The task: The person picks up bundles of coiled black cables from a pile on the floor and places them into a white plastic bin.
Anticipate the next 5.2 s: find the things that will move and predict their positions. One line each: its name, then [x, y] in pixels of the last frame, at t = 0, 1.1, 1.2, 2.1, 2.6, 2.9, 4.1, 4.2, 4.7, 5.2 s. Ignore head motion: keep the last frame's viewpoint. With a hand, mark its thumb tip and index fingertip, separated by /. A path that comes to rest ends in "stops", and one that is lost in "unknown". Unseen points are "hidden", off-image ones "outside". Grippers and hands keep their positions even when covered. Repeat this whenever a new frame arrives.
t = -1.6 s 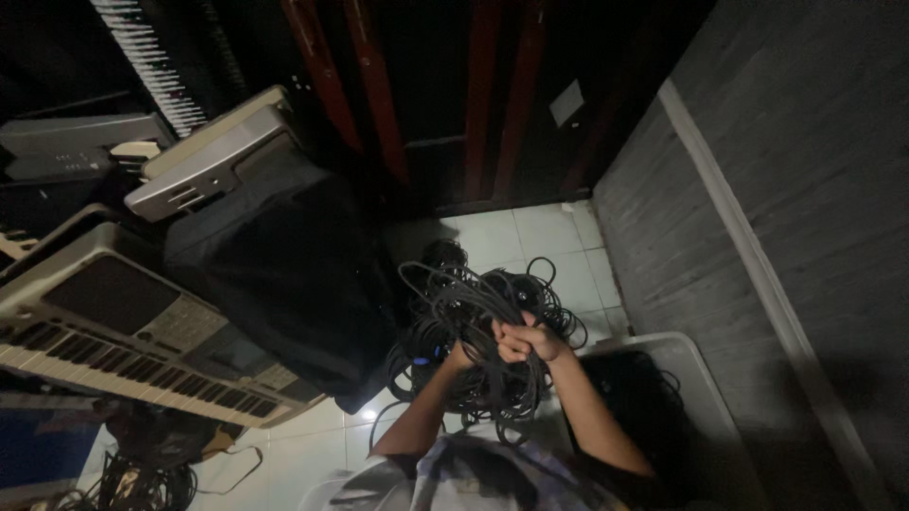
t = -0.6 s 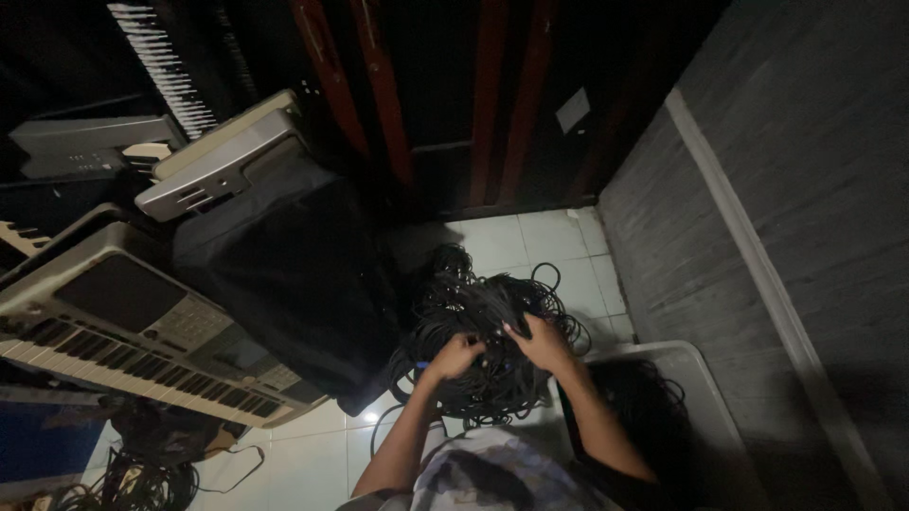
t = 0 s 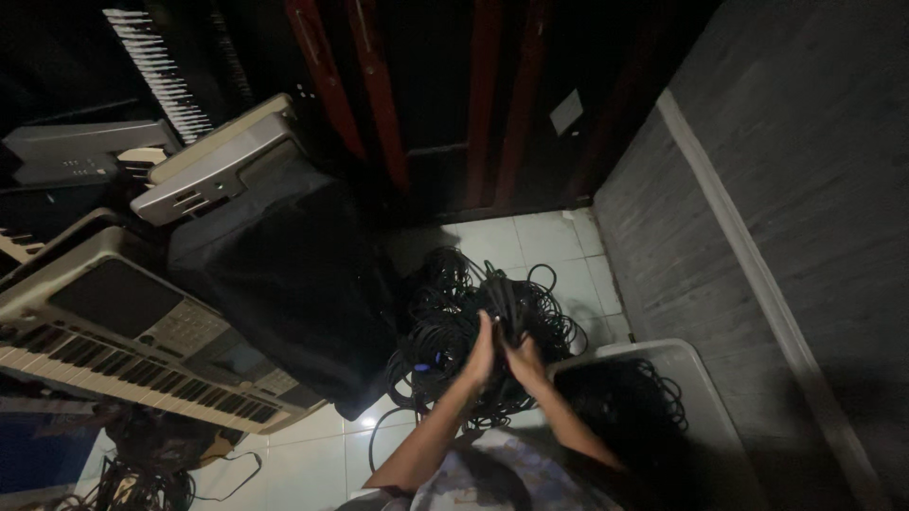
coiled black cable bundle: [504, 324] [495, 322] [494, 322] [494, 315] [492, 311] [494, 309] [657, 413] [676, 431] [727, 472] [728, 465]
left hand: [484, 317]/[512, 318] [477, 313]/[500, 316] [477, 314]/[508, 322] [462, 322]/[479, 311] [476, 317]/[479, 307] [484, 308]/[481, 308] [643, 402]/[634, 410] [660, 416]/[654, 422] [707, 451]/[713, 456] [692, 440]/[718, 440]
right hand: [497, 333]/[502, 339] [526, 325]/[533, 337] [522, 327]/[519, 333] [512, 313]/[523, 332] [503, 311]/[511, 324] [501, 309]/[507, 319] [669, 424]/[672, 433] [684, 443]/[690, 449] [722, 487]/[712, 497] [720, 483]/[735, 483]

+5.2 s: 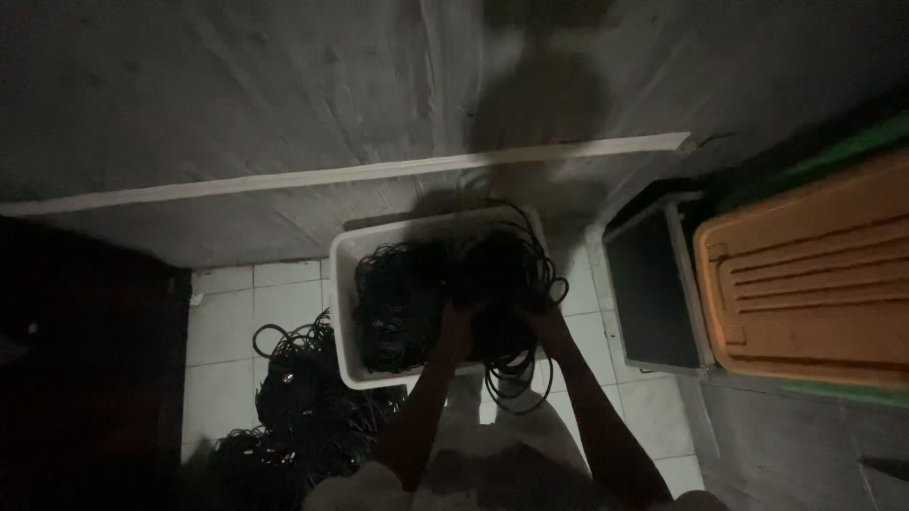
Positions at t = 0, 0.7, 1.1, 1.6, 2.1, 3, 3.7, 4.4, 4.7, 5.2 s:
left hand: [480, 311]/[482, 289] [495, 298]/[484, 293] [499, 302]/[490, 300] [494, 289]/[478, 280] [517, 304]/[493, 280] [516, 313]/[489, 293] [515, 311]/[486, 293] [505, 306]/[495, 288] [491, 291]/[481, 267] [492, 275]/[477, 246]
right hand: [516, 310]/[517, 290] [525, 298]/[527, 285] [519, 291]/[527, 280] [522, 289]/[538, 272] [516, 299]/[535, 282] [505, 308]/[524, 290] [507, 306]/[524, 282] [511, 302]/[520, 273] [509, 283]/[517, 249] [532, 264]/[544, 224]

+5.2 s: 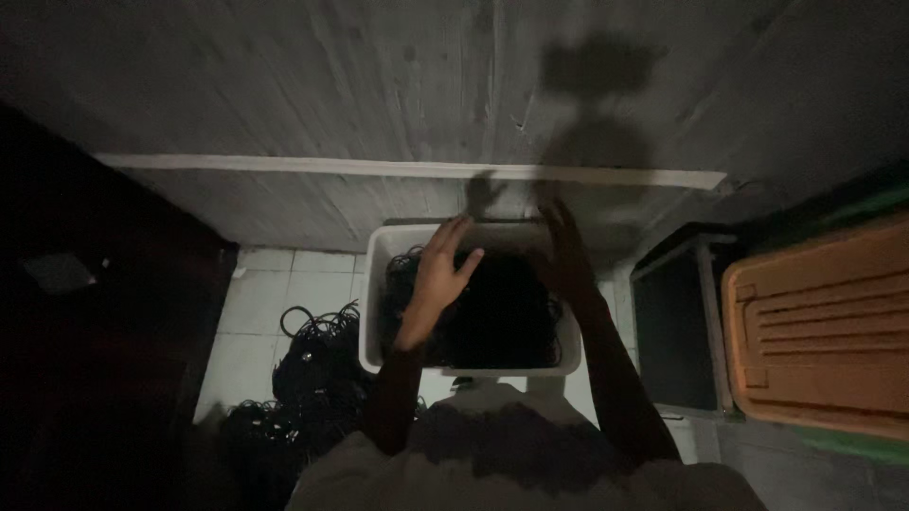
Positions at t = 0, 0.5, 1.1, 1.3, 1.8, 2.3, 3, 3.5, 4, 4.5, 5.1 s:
black cable coil with blue connector: hidden hidden hidden hidden hidden hidden hidden hidden [323, 490] [323, 490] [372, 447]
left hand: [480, 250]/[469, 217] [497, 277]/[476, 253] [409, 415]/[372, 407] [392, 465]/[352, 461] outside outside [276, 505]/[230, 510] [272, 502]/[236, 504] [329, 494]/[297, 499] [379, 463]/[354, 468] [412, 443]/[386, 445]
right hand: [526, 250]/[545, 209] [528, 260]/[533, 219] [419, 381]/[390, 347] [396, 429]/[363, 400] [365, 480]/[328, 451] [346, 492]/[305, 470] [278, 487]/[240, 463] [277, 481]/[247, 459] [327, 471]/[304, 455] [387, 454]/[368, 433] [408, 443]/[393, 421]

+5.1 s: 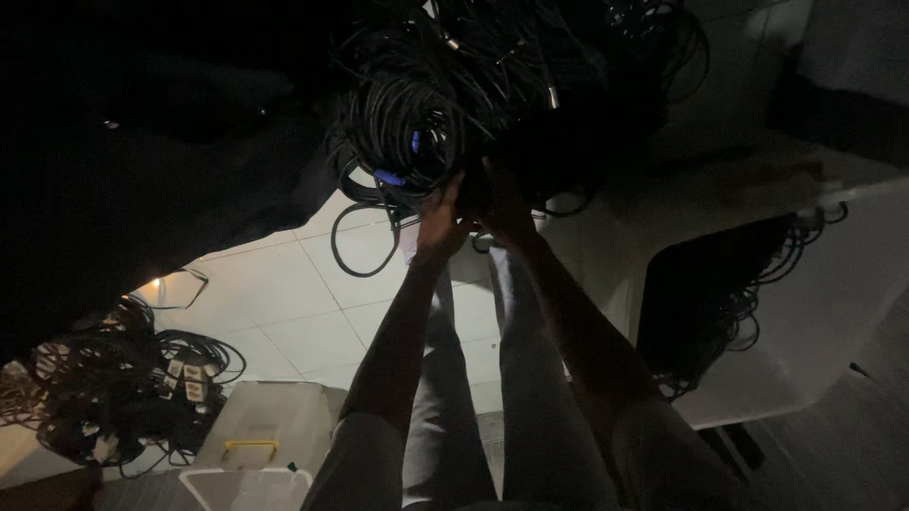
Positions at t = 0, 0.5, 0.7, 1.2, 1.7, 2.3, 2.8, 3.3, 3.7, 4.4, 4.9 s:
black cable coil with blue connector: [454, 182] [448, 187] [442, 184] [428, 219] [422, 287] outside outside hidden hidden hidden outside
left hand: [474, 218]/[456, 174] [470, 204]/[448, 164] [467, 199]/[446, 165] [451, 210]/[416, 183] [420, 248]/[420, 235] [428, 417]/[448, 354] outside/[461, 460] [506, 508]/[509, 431] outside/[468, 497] outside outside
right hand: [469, 204]/[490, 163] [464, 172]/[476, 146] [466, 166]/[476, 145] [460, 248]/[456, 231] [467, 302]/[477, 305] outside/[461, 483] outside unknown

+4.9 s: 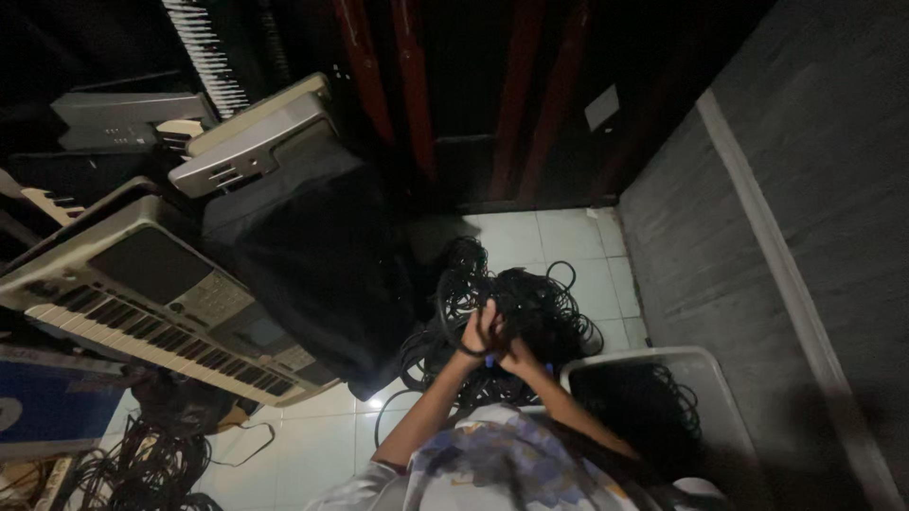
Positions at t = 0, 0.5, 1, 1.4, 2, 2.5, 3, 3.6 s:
black cable coil with blue connector: [480, 315] [483, 313] [484, 310] [486, 313] [497, 299] [488, 317] [484, 322] [484, 324]
left hand: [489, 297]/[497, 317] [471, 319]/[476, 308] [503, 367]/[501, 333] [501, 390]/[500, 363] [484, 346]/[480, 338] [475, 327]/[470, 309] [474, 317]/[467, 324] [497, 336]/[497, 332]
right hand: [484, 337]/[482, 325] [491, 321]/[497, 336] [488, 310]/[494, 332] [485, 316]/[497, 337] [524, 287]/[528, 278] [516, 305]/[520, 297] [515, 303]/[519, 295] [499, 302]/[498, 297]

